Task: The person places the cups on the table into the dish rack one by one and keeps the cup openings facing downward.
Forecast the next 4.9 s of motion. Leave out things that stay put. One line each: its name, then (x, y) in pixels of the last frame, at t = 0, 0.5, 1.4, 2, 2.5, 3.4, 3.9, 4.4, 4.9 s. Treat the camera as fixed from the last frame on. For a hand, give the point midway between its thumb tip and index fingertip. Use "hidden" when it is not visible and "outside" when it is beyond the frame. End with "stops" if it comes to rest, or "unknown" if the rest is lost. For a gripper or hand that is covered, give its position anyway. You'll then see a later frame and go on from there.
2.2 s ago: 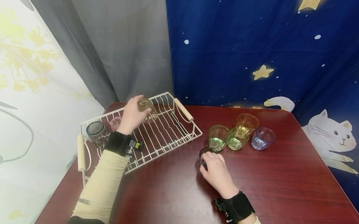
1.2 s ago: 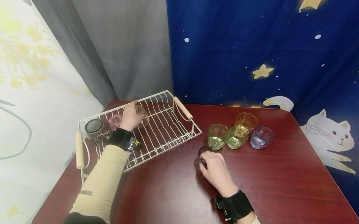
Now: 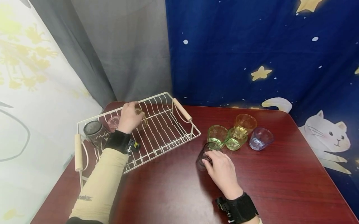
slim dark gray glass: (206, 156) (208, 149) (210, 144) (206, 146) (203, 148) (200, 148) (198, 146) (195, 145) (195, 141)
left hand: (143, 107) (148, 108) (172, 126) (188, 137) (196, 144) (197, 143) (194, 140) (193, 138) (195, 134)
right hand: (206, 159) (208, 153) (213, 150) (213, 152) (209, 153) (207, 155) (205, 157) (202, 157) (201, 156)

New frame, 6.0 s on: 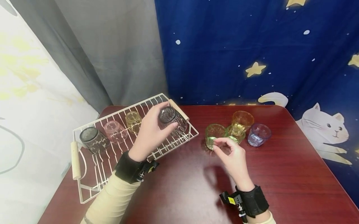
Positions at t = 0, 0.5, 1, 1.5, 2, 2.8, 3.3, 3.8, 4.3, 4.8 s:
slim dark gray glass: (174, 122) (160, 114) (156, 110) (154, 111) (150, 109) (151, 112) stops
left hand: (175, 112) (166, 105) (162, 103) (158, 103) (156, 104) (156, 108) (157, 106) (157, 105) (160, 104) (163, 107)
right hand: (217, 144) (236, 135) (249, 133) (254, 132) (254, 133) (256, 136) (255, 137) (254, 138) (254, 134) (256, 131)

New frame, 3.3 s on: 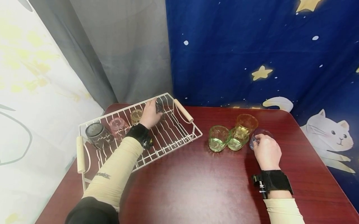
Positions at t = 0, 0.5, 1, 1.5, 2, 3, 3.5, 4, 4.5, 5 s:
blue glass: (260, 138) (259, 139) (258, 138) (262, 136) (259, 131) (234, 138) (221, 140) (210, 143) (206, 144) (203, 144)
left hand: (161, 105) (162, 105) (166, 103) (169, 107) (177, 118) (188, 136) (185, 137) (191, 135) (197, 138) (197, 138)
right hand: (259, 140) (258, 141) (259, 137) (261, 134) (259, 131) (239, 144) (230, 147) (220, 150) (215, 152) (211, 153)

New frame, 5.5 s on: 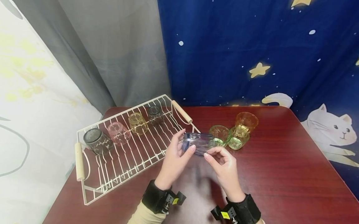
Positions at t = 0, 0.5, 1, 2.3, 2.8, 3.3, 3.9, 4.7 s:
blue glass: (199, 144) (192, 141) (177, 137) (129, 144) (114, 153) (107, 163) (108, 169) (108, 171)
left hand: (193, 137) (187, 134) (174, 130) (129, 138) (113, 146) (106, 157) (105, 161) (104, 165)
right hand: (209, 154) (207, 154) (215, 148) (249, 126) (254, 124) (254, 125) (247, 127) (246, 126)

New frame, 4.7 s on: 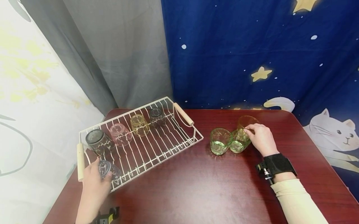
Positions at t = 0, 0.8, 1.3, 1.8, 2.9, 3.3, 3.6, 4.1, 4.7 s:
tall amber glass: (246, 128) (250, 126) (254, 120) (249, 118) (214, 138) (210, 143) (206, 146) (201, 149) (199, 148)
left hand: (105, 166) (107, 164) (110, 157) (127, 150) (186, 146) (195, 146) (195, 145) (193, 144) (190, 144)
right hand: (248, 130) (252, 126) (258, 119) (255, 119) (229, 141) (227, 148) (222, 152) (217, 157) (215, 158)

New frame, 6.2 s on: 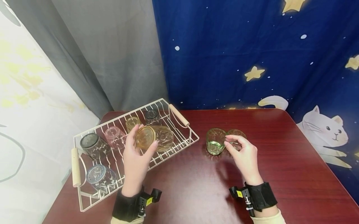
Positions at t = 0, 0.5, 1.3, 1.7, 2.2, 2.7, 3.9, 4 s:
tall amber glass: (154, 139) (141, 142) (131, 152) (126, 156) (125, 159) (126, 161) stops
left hand: (150, 133) (140, 136) (130, 145) (125, 149) (124, 152) (124, 153) (129, 153) (128, 151)
right hand: (229, 139) (231, 138) (234, 139) (233, 140) (232, 142) (232, 141) (236, 140) (238, 139)

